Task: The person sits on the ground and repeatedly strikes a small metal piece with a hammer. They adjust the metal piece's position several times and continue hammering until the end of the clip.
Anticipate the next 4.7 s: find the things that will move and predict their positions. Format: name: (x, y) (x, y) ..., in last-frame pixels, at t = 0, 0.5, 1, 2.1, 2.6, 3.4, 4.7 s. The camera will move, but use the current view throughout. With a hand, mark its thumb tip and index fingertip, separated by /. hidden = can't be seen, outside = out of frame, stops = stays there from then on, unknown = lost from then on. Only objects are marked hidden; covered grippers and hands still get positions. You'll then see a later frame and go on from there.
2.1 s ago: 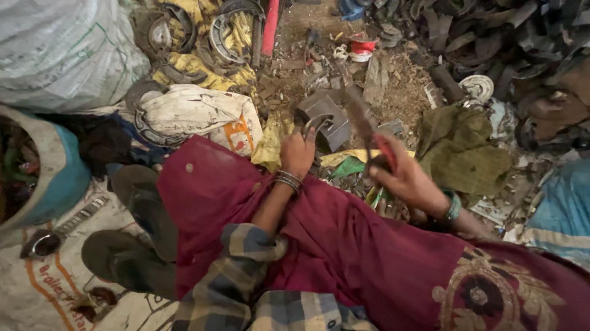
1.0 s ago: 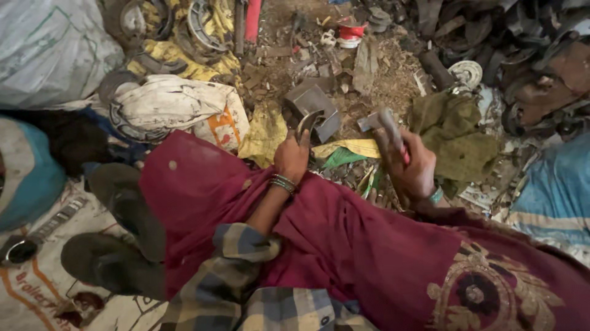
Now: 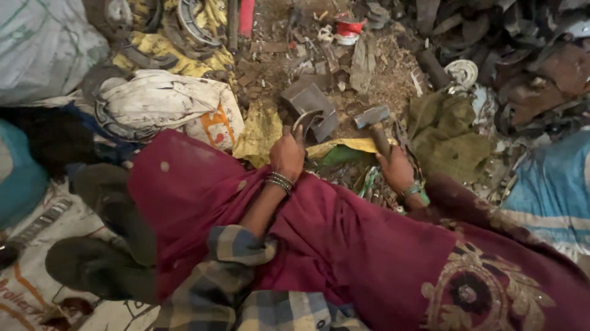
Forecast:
blue-headed hammer with wooden handle: (378, 132) (350, 152) (371, 189) (402, 160) (375, 146) (353, 143) (366, 141)
curved metal brake shoe: (304, 120) (302, 119) (302, 120) (301, 120) (303, 119) (297, 113) (238, 107)
left hand: (300, 127)/(291, 134) (298, 125)/(289, 132) (299, 126)/(289, 134) (301, 130)/(288, 139) (307, 137)/(289, 137) (297, 125)/(296, 121) (249, 108)/(229, 103)
right hand: (377, 155)/(390, 150) (360, 166)/(362, 159) (388, 169)/(384, 164) (389, 159)/(388, 162) (379, 165)/(377, 161) (354, 163)/(358, 164) (361, 163)/(361, 170)

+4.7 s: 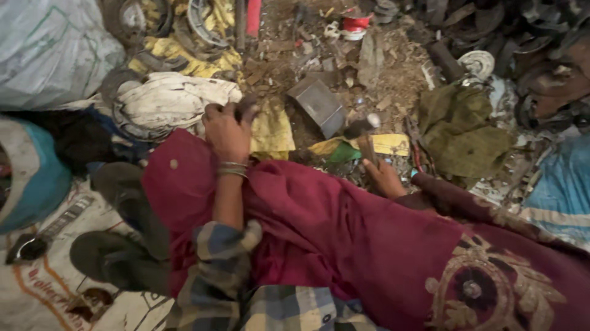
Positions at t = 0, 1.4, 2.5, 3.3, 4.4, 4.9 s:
blue-headed hammer with wooden handle: (365, 141) (367, 144) (350, 112) (343, 104) (341, 109) (333, 109)
curved metal brake shoe: (242, 109) (298, 119) (302, 99) (297, 97) (301, 104) (300, 106)
left hand: (252, 109)/(232, 105) (277, 107)/(278, 108) (297, 63)/(283, 74) (289, 68)/(276, 82) stops
right hand: (366, 162)/(366, 168) (360, 169)/(366, 168) (354, 150)/(367, 133) (347, 139)/(363, 120) (349, 136)/(365, 124) (351, 140)/(366, 125)

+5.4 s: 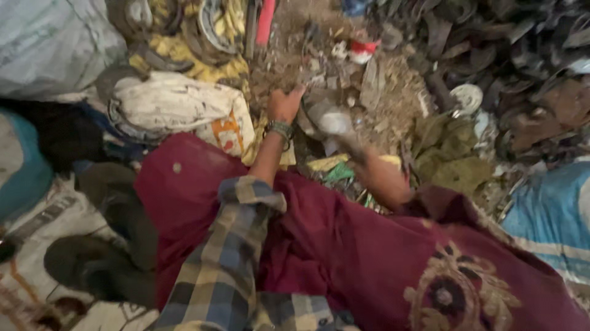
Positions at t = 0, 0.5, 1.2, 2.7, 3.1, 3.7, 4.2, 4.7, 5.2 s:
blue-headed hammer with wooden handle: (341, 132) (401, 133) (339, 132) (464, 123) (373, 131) (376, 135) (437, 136) (391, 113) (365, 128)
curved metal brake shoe: (307, 121) (312, 121) (310, 122) (314, 119) (315, 122) (311, 104) (311, 122) (310, 117) (308, 114)
left hand: (303, 89)/(291, 97) (306, 88)/(291, 100) (306, 85)/(292, 93) (309, 88)/(292, 100) (310, 92)/(296, 95) (316, 102)/(301, 92) (305, 109)/(296, 104) stops
right hand: (358, 167)/(371, 158) (373, 162)/(382, 153) (359, 162)/(373, 155) (410, 158)/(414, 155) (370, 161)/(376, 158) (370, 168)/(377, 157) (404, 167)/(418, 145) (386, 150)/(393, 141) (368, 159)/(376, 150)

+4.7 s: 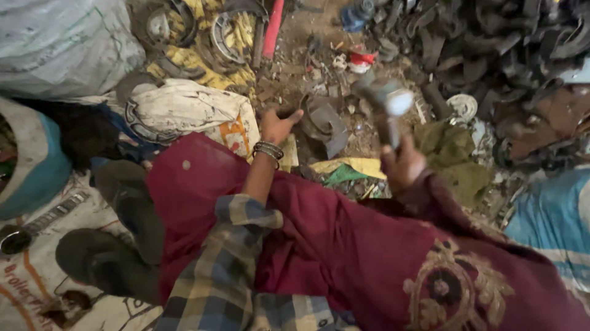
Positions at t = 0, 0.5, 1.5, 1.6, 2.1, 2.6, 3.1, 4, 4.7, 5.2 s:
blue-headed hammer with wooden handle: (386, 112) (363, 129) (385, 125) (401, 114) (403, 152) (392, 152) stops
curved metal brake shoe: (311, 123) (309, 121) (318, 117) (323, 105) (337, 99) (330, 92) (313, 102) (276, 82) (261, 130) (294, 131)
left hand: (301, 114)/(291, 111) (305, 116)/(298, 108) (302, 115)/(292, 111) (302, 110)/(294, 108) (332, 95)/(319, 105) (312, 94)/(318, 102) (310, 112)/(304, 102) (260, 89)/(264, 81) (282, 150)/(264, 104) (324, 132)/(280, 123)
right hand: (384, 152)/(390, 144) (367, 162)/(374, 154) (384, 159)/(390, 160) (397, 155)/(398, 155) (401, 172)/(396, 174) (415, 174)/(423, 170) (417, 205)/(405, 192) (411, 147)/(396, 134) (565, 228)/(585, 219) (439, 182)/(440, 157)

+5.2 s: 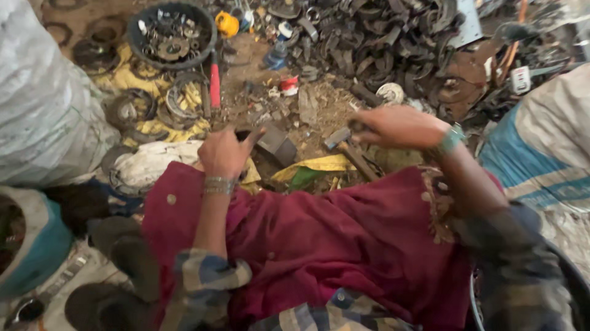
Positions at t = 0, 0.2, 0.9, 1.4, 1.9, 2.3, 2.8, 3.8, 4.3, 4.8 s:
blue-headed hammer with wooden handle: (347, 149) (347, 149) (347, 149) (353, 148) (348, 151) (384, 83) (313, 145) (308, 153) (305, 155) (312, 130)
curved metal brake shoe: (243, 138) (261, 118) (296, 141) (277, 132) (270, 126) (266, 124) (266, 123) (272, 141) stops
left hand: (264, 130)/(233, 136) (277, 109)/(258, 114) (292, 140)/(278, 130) (278, 132)/(268, 129) (271, 121)/(263, 121) (271, 126)/(254, 116) (272, 127)/(256, 120) (263, 132)/(263, 131) (264, 133)/(261, 138) (266, 133)/(257, 139)
right hand: (357, 138)/(356, 122) (320, 146)/(320, 129) (322, 155)/(319, 142) (355, 166)/(368, 159) (351, 165)/(363, 160) (361, 103)/(380, 98) (312, 165)/(312, 154) (308, 175)/(314, 153) (306, 176)/(312, 163) (312, 160)/(319, 146)

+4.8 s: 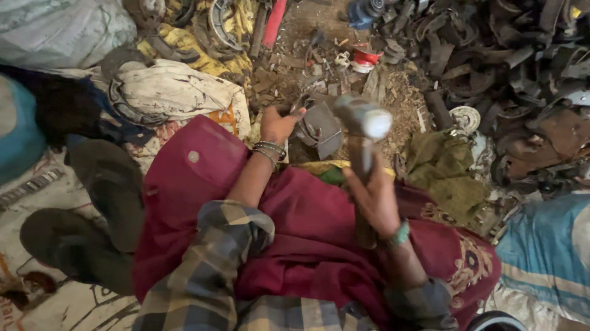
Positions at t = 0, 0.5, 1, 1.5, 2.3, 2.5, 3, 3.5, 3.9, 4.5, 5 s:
blue-headed hammer with wooden handle: (361, 138) (422, 130) (415, 122) (366, 123) (381, 129) (383, 132) (382, 132) (466, 122) (359, 139) (362, 154) (351, 152)
curved metal brake shoe: (302, 120) (305, 120) (307, 114) (305, 113) (302, 117) (308, 110) (306, 123) (307, 120) (301, 119) (314, 106) (321, 105)
left hand: (303, 112)/(290, 112) (305, 113)/(291, 116) (304, 113)/(291, 118) (304, 110)/(289, 109) (301, 111)/(292, 119) (302, 108)/(300, 104) (306, 116)/(287, 118) (308, 116)/(289, 115) (304, 105)/(292, 99) (313, 115)/(302, 105) (315, 116)/(316, 95)
right hand: (347, 173)/(361, 159) (378, 171)/(397, 152) (386, 166)/(400, 151) (356, 158)/(367, 144) (374, 161)/(377, 156) (371, 162)/(373, 160) (369, 166)/(374, 154) (414, 166)/(411, 153) (358, 154)/(367, 141) (360, 171)/(360, 174) (347, 173)/(352, 169)

